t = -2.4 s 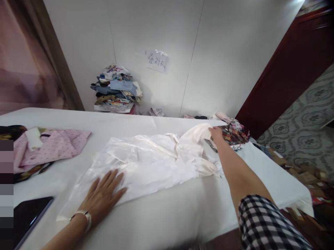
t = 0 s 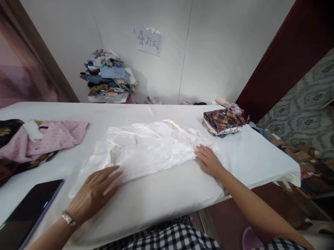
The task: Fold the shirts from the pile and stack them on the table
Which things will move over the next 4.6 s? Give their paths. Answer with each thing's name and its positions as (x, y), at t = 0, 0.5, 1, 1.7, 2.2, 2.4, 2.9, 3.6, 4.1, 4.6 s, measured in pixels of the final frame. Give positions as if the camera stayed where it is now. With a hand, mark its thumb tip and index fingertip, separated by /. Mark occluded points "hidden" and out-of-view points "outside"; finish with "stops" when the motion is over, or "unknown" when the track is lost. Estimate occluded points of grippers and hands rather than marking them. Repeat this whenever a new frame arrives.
white satin shirt: (150, 149) (154, 148) (153, 157) (150, 159) (152, 161) (153, 160) (150, 163) (159, 158) (156, 160) hidden
left hand: (116, 182)/(118, 170) (109, 175)/(120, 174) (114, 196)/(120, 180) (119, 185)/(117, 171) (120, 186)/(117, 171) (121, 186)/(118, 171) (120, 188)/(118, 171) (116, 171)/(115, 163) (126, 133)/(126, 129) (131, 150)/(136, 143)
right hand: (202, 159)/(194, 153) (203, 152)/(195, 150) (199, 156)/(193, 150) (178, 118)/(178, 122) (182, 118)/(181, 116) (180, 117)/(179, 114) (162, 124)/(164, 122) (176, 108)/(178, 107) (182, 120)/(185, 120) unknown

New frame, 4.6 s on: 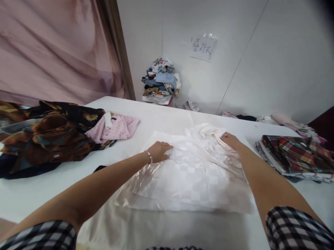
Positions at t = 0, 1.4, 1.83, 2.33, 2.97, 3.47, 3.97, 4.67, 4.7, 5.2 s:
white satin shirt: hidden (195, 165) (197, 166) (195, 162) (186, 170) (185, 169) (187, 166) (188, 169) (189, 169) (190, 175)
left hand: (168, 155)/(174, 149) (150, 156)/(149, 156) (145, 171)/(149, 170) (144, 165)/(146, 165) (161, 143)/(160, 139) (169, 133)/(167, 133) (166, 133)/(165, 134) (165, 134)/(165, 134) (165, 134)/(165, 133) (157, 144)/(162, 147)

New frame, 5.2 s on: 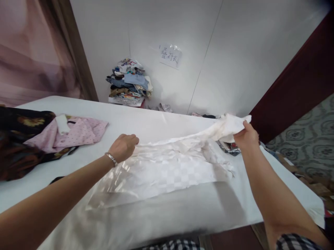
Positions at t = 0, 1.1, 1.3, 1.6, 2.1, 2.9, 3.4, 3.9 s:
white satin shirt: (164, 165) (170, 174) (169, 174) (167, 174) (167, 171) (166, 172) (162, 171) (165, 171)
left hand: (131, 144)/(136, 147) (130, 180)/(132, 179) (144, 164)/(147, 165) (148, 163)/(152, 164) (147, 171)/(147, 162) (125, 157)/(125, 157) (127, 182)/(124, 164) (119, 187)/(123, 187)
right hand: (242, 122)/(242, 119) (258, 164)/(258, 163) unknown

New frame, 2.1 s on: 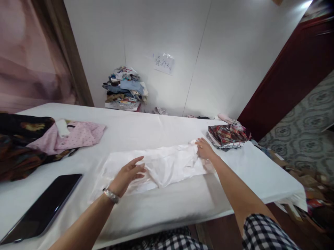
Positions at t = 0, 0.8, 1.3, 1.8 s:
left hand: (144, 164)/(144, 158) (124, 154)/(124, 155) (126, 176)/(123, 161) (119, 181)/(123, 181)
right hand: (200, 148)/(194, 144) (196, 144)/(194, 140) (194, 146)/(197, 143) (195, 149)/(195, 142)

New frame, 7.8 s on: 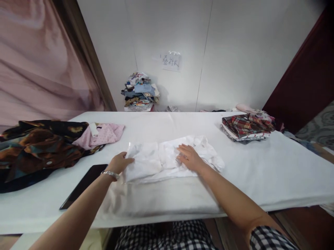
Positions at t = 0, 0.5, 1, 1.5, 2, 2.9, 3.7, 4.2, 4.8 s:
white satin shirt: (170, 160) (185, 158) (185, 158) (189, 162) (184, 154) (170, 157) (173, 158) (173, 158) (168, 159)
left hand: (133, 159)/(132, 157) (172, 142)/(168, 135) (172, 159)/(171, 154) (183, 142)/(181, 137) (189, 135)/(186, 135) (154, 169)/(153, 165) (155, 157)/(155, 157) (157, 154)/(159, 156) (145, 153)/(148, 149)
right hand: (178, 157)/(176, 150) (189, 149)/(188, 143) (196, 156)/(192, 144) (204, 174)/(202, 178) (196, 155)/(199, 161) (196, 167)/(191, 157) (191, 154)/(192, 148) (187, 147)/(184, 138) (183, 151)/(181, 140)

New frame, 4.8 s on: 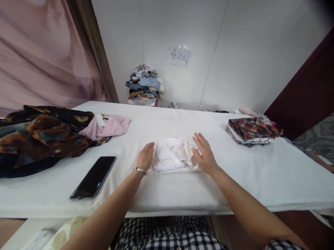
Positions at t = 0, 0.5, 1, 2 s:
white satin shirt: (175, 155) (182, 154) stops
left hand: (153, 148)/(155, 144) (169, 157)/(167, 149) (191, 163)/(191, 162) (171, 170)/(168, 157)
right hand: (193, 149)/(191, 138) (202, 150)/(197, 147) (198, 157)/(194, 160) (190, 170)/(188, 156)

